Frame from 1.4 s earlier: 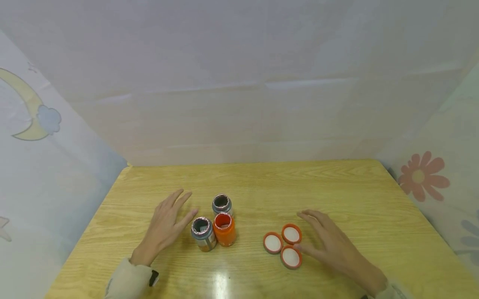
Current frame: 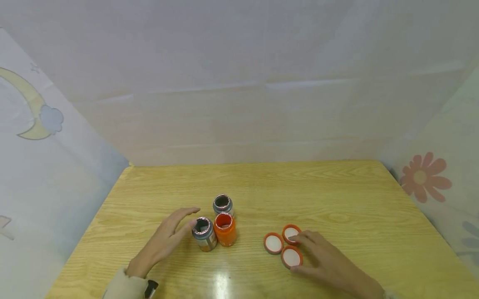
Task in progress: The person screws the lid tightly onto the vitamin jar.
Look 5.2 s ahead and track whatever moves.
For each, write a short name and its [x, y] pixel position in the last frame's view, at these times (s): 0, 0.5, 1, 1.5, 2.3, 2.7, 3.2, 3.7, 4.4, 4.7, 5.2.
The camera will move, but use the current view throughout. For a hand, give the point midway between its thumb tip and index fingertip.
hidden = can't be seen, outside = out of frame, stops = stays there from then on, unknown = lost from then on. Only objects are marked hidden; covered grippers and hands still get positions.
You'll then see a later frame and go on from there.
grey vitamin jar: [204, 235] [204, 235] [205, 235] [204, 235] [203, 238] [205, 243] [210, 249] [219, 255] [230, 260] [234, 262] [237, 264]
grey lid with orange and white inside: [292, 257] [292, 257] [292, 257] [292, 258] [294, 259] [295, 257] [296, 257] [300, 256] [304, 256] [306, 257] [309, 257]
left hand: [201, 215] [204, 223] [210, 233] [210, 234] [209, 238] [211, 244] [217, 252] [228, 258] [238, 264] [241, 267] [245, 267]
right hand: [296, 256] [295, 261] [296, 262] [296, 261] [299, 261] [299, 259] [299, 259] [303, 259] [309, 259] [312, 260] [313, 260]

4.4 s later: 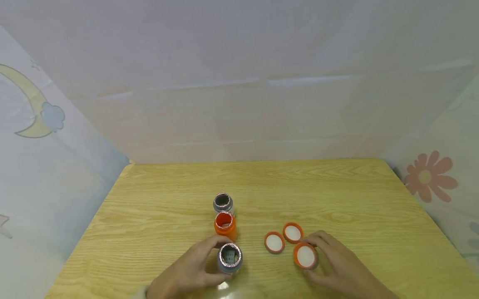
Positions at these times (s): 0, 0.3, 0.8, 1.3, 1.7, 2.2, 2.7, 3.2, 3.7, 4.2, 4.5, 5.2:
grey vitamin jar: [230, 259] [234, 262] [237, 263] [240, 264] [242, 266] [245, 266] [248, 266] [254, 268] [258, 270] stops
grey lid with orange and white inside: [305, 256] [308, 257] [310, 257] [310, 257] [310, 259] [308, 259] [306, 257] [305, 256] [302, 255] [298, 255] [295, 255] [282, 258]
left hand: [238, 263] [241, 266] [245, 266] [248, 269] [251, 270] [253, 272] [256, 272] [262, 274] [265, 275] [268, 277] stops
right hand: [310, 259] [313, 260] [315, 261] [316, 260] [316, 262] [313, 262] [309, 260] [308, 258] [304, 258] [299, 256] [296, 257] [285, 261]

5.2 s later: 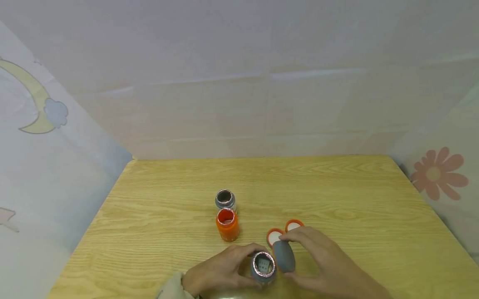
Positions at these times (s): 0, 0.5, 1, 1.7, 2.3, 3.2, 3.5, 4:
grey lid with orange and white inside: [284, 256] [274, 259] [268, 262] [265, 264] stops
right hand: [287, 258] [277, 261] [269, 266] [264, 268] [263, 269] [265, 265] stops

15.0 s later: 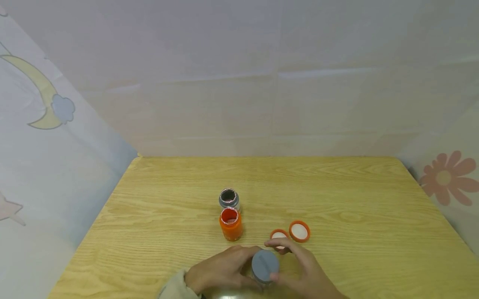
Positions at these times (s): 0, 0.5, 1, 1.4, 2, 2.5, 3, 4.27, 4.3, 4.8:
grey vitamin jar: [263, 273] [252, 266] [237, 262] [224, 253] [208, 238] [195, 224] [188, 218] stops
grey lid with orange and white inside: [265, 265] [252, 258] [237, 253] [220, 245] [203, 229] [190, 215] [182, 209] stops
left hand: [271, 278] [260, 272] [246, 267] [232, 258] [215, 239] [202, 224] [195, 219] [188, 223] [188, 223] [188, 237]
right hand: [273, 262] [281, 253] [288, 245] [295, 239] [302, 231] [305, 230] [304, 229] [303, 232] stops

